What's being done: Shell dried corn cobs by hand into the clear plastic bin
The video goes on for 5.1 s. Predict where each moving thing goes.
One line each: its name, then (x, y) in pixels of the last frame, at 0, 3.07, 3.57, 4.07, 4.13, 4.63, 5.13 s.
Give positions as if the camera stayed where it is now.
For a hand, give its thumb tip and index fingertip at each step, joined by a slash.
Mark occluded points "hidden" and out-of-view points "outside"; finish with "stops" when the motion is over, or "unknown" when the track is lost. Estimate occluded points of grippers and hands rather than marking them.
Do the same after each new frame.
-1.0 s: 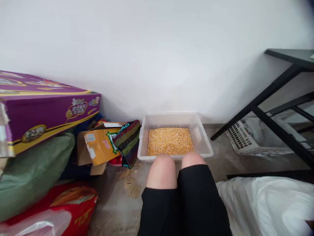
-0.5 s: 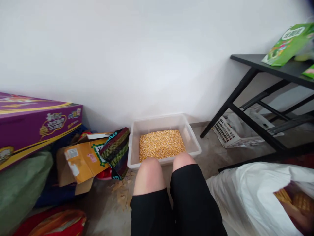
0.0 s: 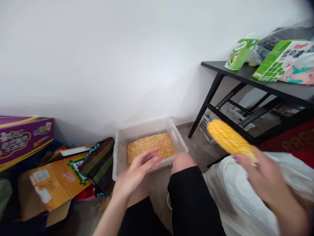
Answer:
dried yellow corn cob: hidden (90, 201) (100, 166) (115, 129) (117, 126) (130, 122) (145, 127)
left hand: (154, 158)/(156, 150) (82, 201)/(84, 199) (90, 162)/(92, 160) (109, 122)/(110, 123) (111, 119)/(112, 120) (125, 114)/(126, 116) (139, 116)/(143, 119)

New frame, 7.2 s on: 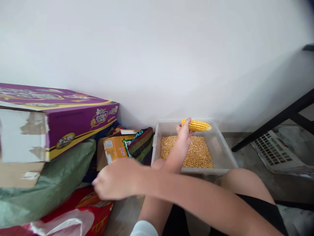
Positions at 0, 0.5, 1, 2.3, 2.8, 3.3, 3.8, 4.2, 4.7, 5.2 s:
dried yellow corn cob: (196, 126) (184, 122) hidden (176, 121) (179, 119) (181, 122) (183, 126) (182, 126) (182, 127) (180, 127)
left hand: (191, 118)/(186, 122) (177, 116)/(174, 119) unknown
right hand: (91, 192)/(105, 196) (45, 227)/(64, 220) (188, 112)/(185, 115) (181, 126)/(177, 126) (180, 125)/(177, 122) (189, 113)/(187, 118) (187, 116)/(182, 121) (187, 115)/(180, 121) (186, 118)/(180, 119) (187, 116)/(181, 119)

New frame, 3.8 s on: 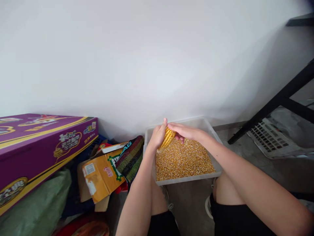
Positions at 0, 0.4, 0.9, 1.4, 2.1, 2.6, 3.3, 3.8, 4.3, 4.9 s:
right hand: (168, 126)/(166, 131) (169, 125)/(164, 131) (167, 130)/(163, 129) (169, 125)/(164, 128) (169, 128)/(168, 132) (169, 132)/(171, 139) (169, 135)/(171, 138) (174, 130)/(173, 132) (170, 131)/(172, 139) (175, 127)/(175, 132)

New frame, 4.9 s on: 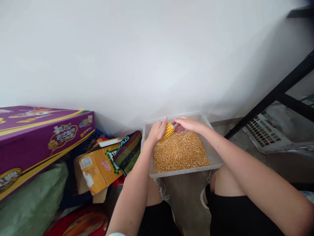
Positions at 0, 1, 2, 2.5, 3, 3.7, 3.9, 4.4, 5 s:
dried yellow corn cob: (166, 132) (169, 131) (163, 134) (167, 131) (168, 136) (173, 134) (174, 134) (175, 133) (175, 131)
left hand: (167, 118)/(166, 131) (171, 120)/(169, 131) (164, 121)/(163, 133) (174, 136)/(169, 120) (171, 144)/(170, 140) (176, 142)/(175, 138) (177, 141)/(176, 137) (177, 141)/(176, 137) (178, 139)/(177, 135)
right hand: (172, 121)/(172, 126) (171, 120)/(171, 128) (165, 125)/(167, 132) (169, 124)/(171, 131) (172, 130)/(173, 136) (178, 126)/(177, 134) (177, 129)/(178, 134) (181, 127)/(180, 132) (182, 123)/(180, 128)

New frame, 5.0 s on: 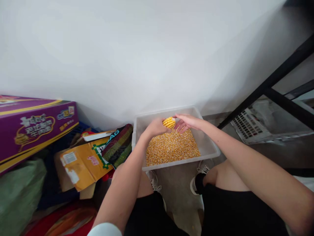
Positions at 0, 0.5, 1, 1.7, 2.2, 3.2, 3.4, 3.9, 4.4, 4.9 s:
dried yellow corn cob: (167, 124) (168, 127) (168, 127) (171, 131) (175, 133) (178, 129) (177, 129) (175, 128) (172, 127) (172, 127)
left hand: (170, 131)/(169, 128) (174, 132)/(176, 130) (175, 130)/(176, 129) (180, 130)/(180, 130) (183, 131)/(182, 132) (184, 136)/(179, 133) (182, 137)/(178, 134) (179, 134)/(174, 129) (177, 134)/(173, 128) (174, 129)/(170, 123)
right hand: (174, 116)/(172, 121) (173, 117)/(176, 126) (177, 113)/(175, 120) (174, 118)/(177, 127) (179, 118)/(180, 124) (176, 115)/(179, 123) (177, 117)/(181, 126) (172, 116)/(176, 125) (174, 118)/(175, 125) (171, 113)/(172, 123)

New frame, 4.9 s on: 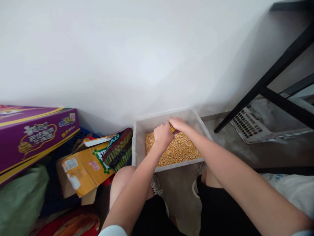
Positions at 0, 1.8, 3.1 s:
dried yellow corn cob: (171, 129) (166, 125) (166, 129)
left hand: (173, 131)/(168, 126) (169, 129)/(165, 126) (171, 136)/(167, 135)

